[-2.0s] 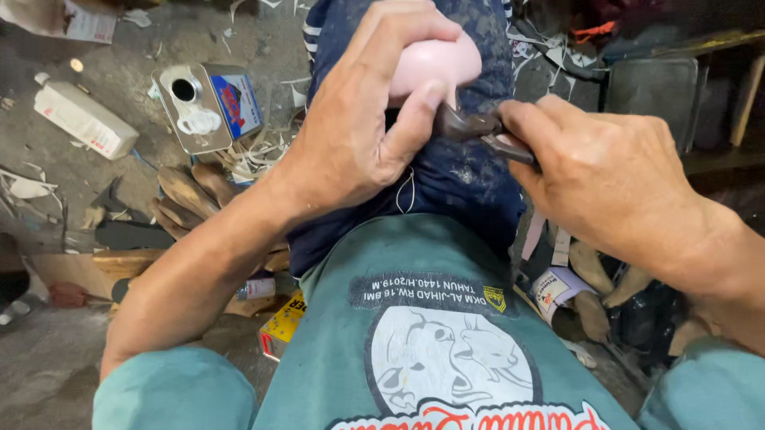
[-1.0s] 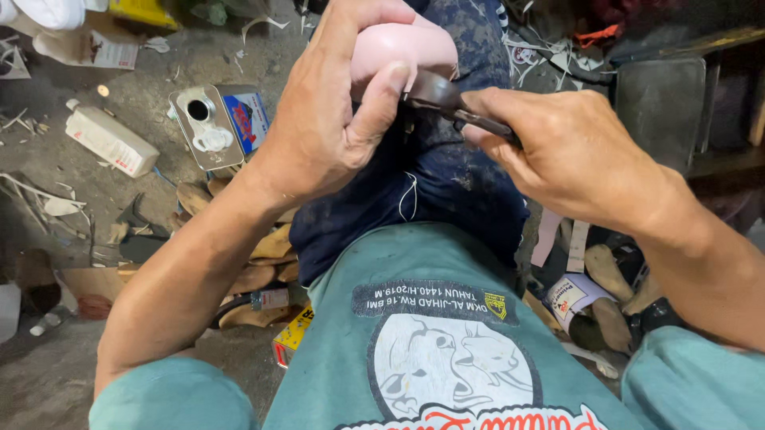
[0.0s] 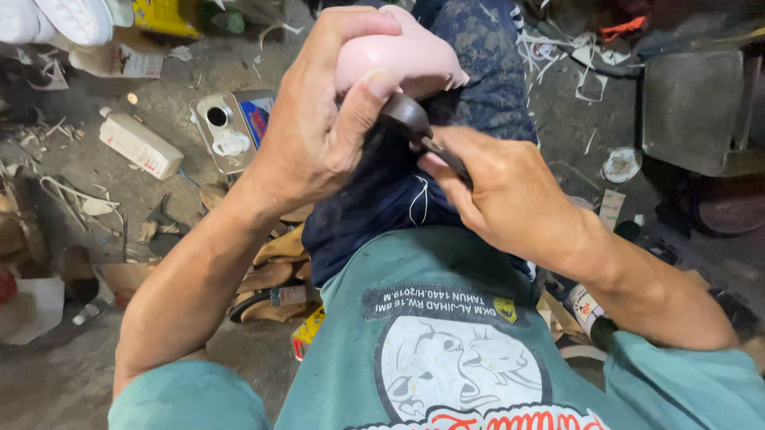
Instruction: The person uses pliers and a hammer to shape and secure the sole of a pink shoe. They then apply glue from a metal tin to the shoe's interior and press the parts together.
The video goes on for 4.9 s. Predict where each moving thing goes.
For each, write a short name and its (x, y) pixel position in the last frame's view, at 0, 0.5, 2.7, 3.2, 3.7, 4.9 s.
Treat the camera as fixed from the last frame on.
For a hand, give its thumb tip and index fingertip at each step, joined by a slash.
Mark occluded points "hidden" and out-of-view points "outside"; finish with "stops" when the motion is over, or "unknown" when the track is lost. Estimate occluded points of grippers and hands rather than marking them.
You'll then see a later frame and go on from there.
pink shoe on a wooden last: (402, 60) (365, 44) (432, 2) (415, 10) (396, 22) (400, 79)
metal pincer pliers: (428, 139) (450, 198) (488, 212) stops
cobbler's hammer with wooden handle: hidden hidden outside outside outside (429, 108)
left hand: (380, 78)/(386, 28) (372, 56)/outside (482, 35)/outside (448, 45)/outside (420, 48)/outside (381, 101)/(323, 49)
right hand: (433, 157)/(428, 141) (447, 205)/(450, 184) (633, 69)/outside (620, 19)/(593, 33) (621, 39)/(591, 45) (406, 130)/(410, 133)

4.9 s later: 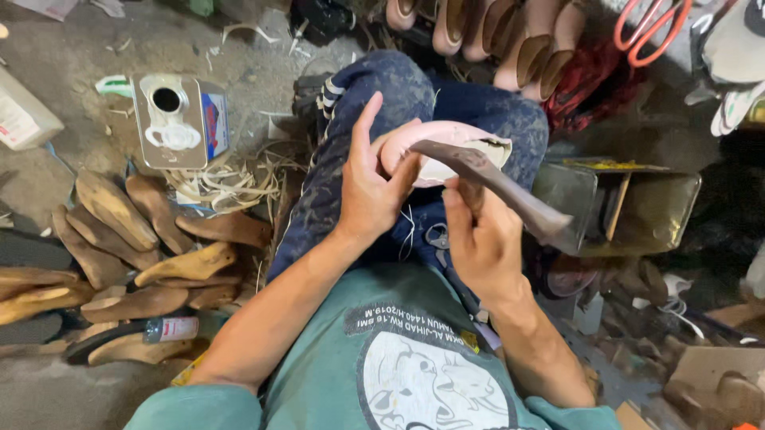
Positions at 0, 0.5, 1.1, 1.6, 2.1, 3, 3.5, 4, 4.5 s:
pink shoe on a wooden last: (447, 143) (450, 139) (440, 142) (446, 135) (417, 129) (503, 213) (502, 214) (491, 192) (483, 186)
cobbler's hammer with wooden handle: (480, 177) (462, 178) (545, 145) (618, 157) (459, 122) (602, 222) (649, 271) (642, 233) (626, 225)
left hand: (424, 156)/(379, 93) (421, 149)/(380, 83) (432, 149)/(401, 90) (428, 140)/(402, 90) (429, 140)/(400, 87) (513, 241)/(527, 153) (518, 233)/(532, 152) (490, 214)/(494, 128) (486, 207)/(463, 112)
right hand: (457, 189)/(452, 191) (444, 187)/(449, 175) (520, 158)/(520, 134) (527, 170)/(498, 189) (429, 135)/(442, 133) (576, 232)/(573, 211) (621, 277)/(594, 248) (584, 239)/(586, 217) (576, 228)/(552, 251)

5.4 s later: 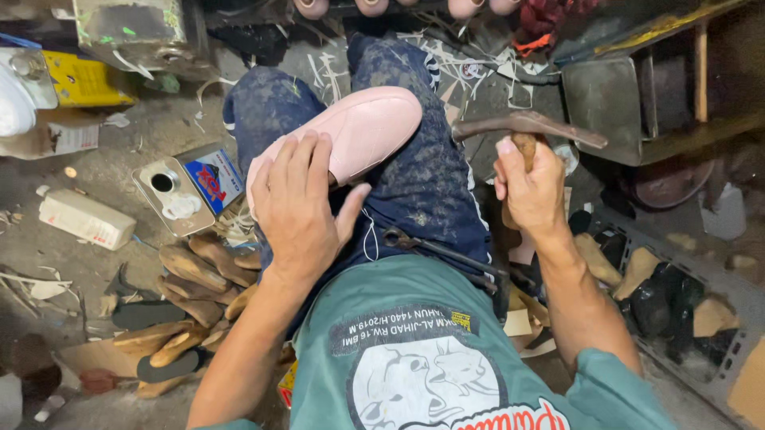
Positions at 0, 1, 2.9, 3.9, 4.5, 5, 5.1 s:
pink shoe on a wooden last: (344, 136) (346, 136) (338, 135) (342, 149) stops
cobbler's hammer with wooden handle: (524, 134) (490, 122) hidden hidden hidden hidden hidden
left hand: (363, 187)/(323, 143) (363, 170)/(330, 129) (350, 170)/(334, 141) (286, 147)/(356, 113) (281, 151)/(354, 113) stops
right hand: (504, 143)/(508, 178) (466, 137)/(484, 116) unknown

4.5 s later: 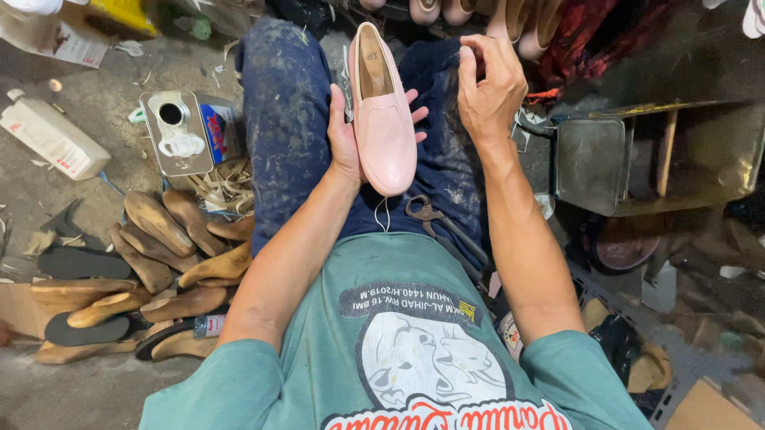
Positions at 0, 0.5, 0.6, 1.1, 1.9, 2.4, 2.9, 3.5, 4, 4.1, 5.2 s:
pink shoe on a wooden last: (382, 112) (386, 114) (386, 112) (389, 122) (424, 117) (403, 152) (410, 161) (418, 174) (399, 172) (397, 172) (412, 144)
metal pincer pliers: (445, 232) (445, 232) (445, 232) (445, 232) (441, 231) (500, 210) (531, 126) (527, 114) (507, 179) (492, 197) (472, 215)
left hand: (332, 90)/(403, 81) (331, 90)/(406, 79) (331, 90)/(406, 79) (348, 90)/(405, 83) (437, 139)/(419, 70) (401, 98)/(403, 67) (395, 129)/(399, 71) (403, 159)/(395, 82) (412, 204)/(365, 91) (403, 197)/(372, 105) (428, 167)/(418, 86)
right hand: (470, 48)/(463, 44) (471, 47)/(464, 42) (481, 57)/(472, 50) (471, 240)/(469, 229) (454, 252)/(453, 224) (485, 218)/(474, 211) (472, 161)/(479, 140) (470, 152)/(482, 129) (480, 186)/(467, 183) (478, 206)/(461, 218) (472, 236)/(468, 255)

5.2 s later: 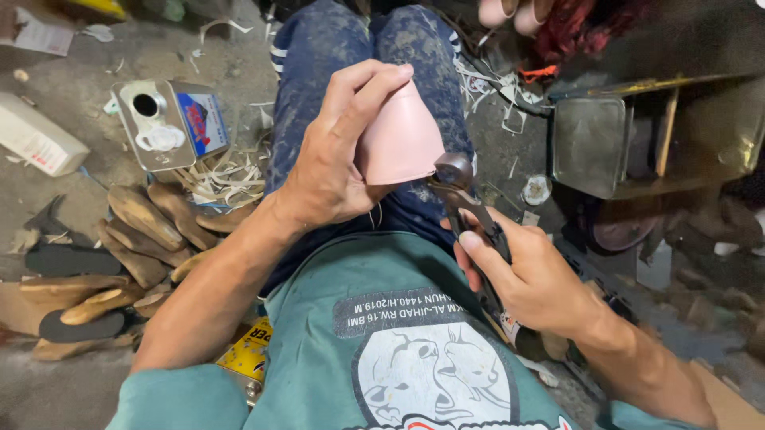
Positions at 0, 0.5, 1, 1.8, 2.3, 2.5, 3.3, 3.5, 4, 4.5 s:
pink shoe on a wooden last: (400, 137) (385, 124) (392, 184) (373, 164) (363, 158) (342, 119) (341, 139) stops
metal pincer pliers: (466, 213) (449, 188) (458, 235) (478, 211) (470, 236) (486, 195) hidden hidden hidden hidden
metal glue tin with blue label: (171, 123) (171, 123) (171, 123) (171, 123) (171, 123) (171, 123) (171, 123) (157, 122) (123, 148) (199, 134)
left hand: (417, 164)/(403, 76) (406, 171)/(367, 55) (391, 198)/(381, 143) (347, 68)/(355, 86) (340, 70)/(355, 82) (345, 67)/(332, 0) (209, 151)/(133, 175) (194, 142)/(122, 152) (164, 200)/(6, 151) (264, 176)/(147, 46)
right hand: (467, 235)/(462, 254) (434, 203)/(422, 209) (445, 238)/(439, 222) (466, 226)/(464, 238) (451, 237)/(451, 217) (470, 221)/(472, 203) (457, 148)/(450, 124) (447, 142)/(439, 117) (418, 130)/(408, 99) (360, 135)/(339, 96)

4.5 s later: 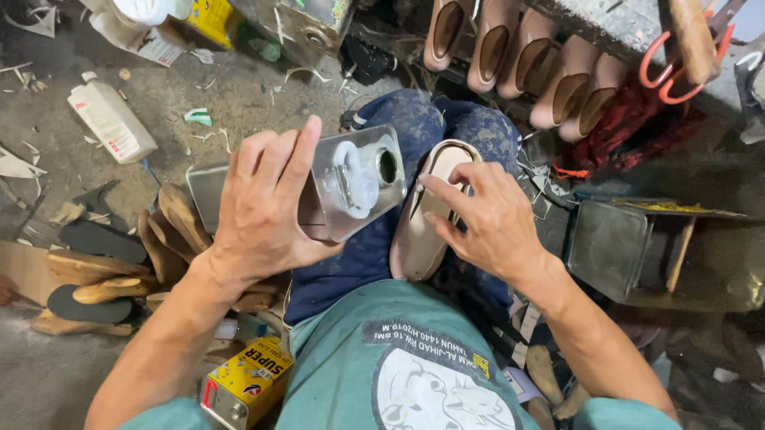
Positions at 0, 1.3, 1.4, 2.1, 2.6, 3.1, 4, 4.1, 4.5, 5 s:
pink shoe on a wooden last: (424, 215) (424, 215) (424, 215) (424, 215) (424, 215) (428, 209) (546, 142) (554, 141) (563, 140) (562, 136)
metal glue tin with blue label: (313, 185) (308, 180) (306, 181) (297, 161) (245, 122) (249, 141) stops
left hand: (350, 227)/(310, 122) (340, 225)/(325, 110) (340, 225)/(326, 111) (304, 211)/(235, 115) (263, 151)/(203, 130) (369, 237)/(366, 223) (555, 79)/(521, 64) (561, 72)/(529, 63) (572, 72)/(537, 71) (552, 109)/(524, 72)
right hand: (432, 209)/(426, 177) (409, 190)/(399, 170) (404, 191)/(405, 177) (446, 203)/(447, 154) (605, 231)/(630, 207) (433, 181)/(451, 95) (574, 210)/(579, 186) (550, 212)/(552, 188) (541, 204)/(535, 176) (532, 224)/(528, 195)

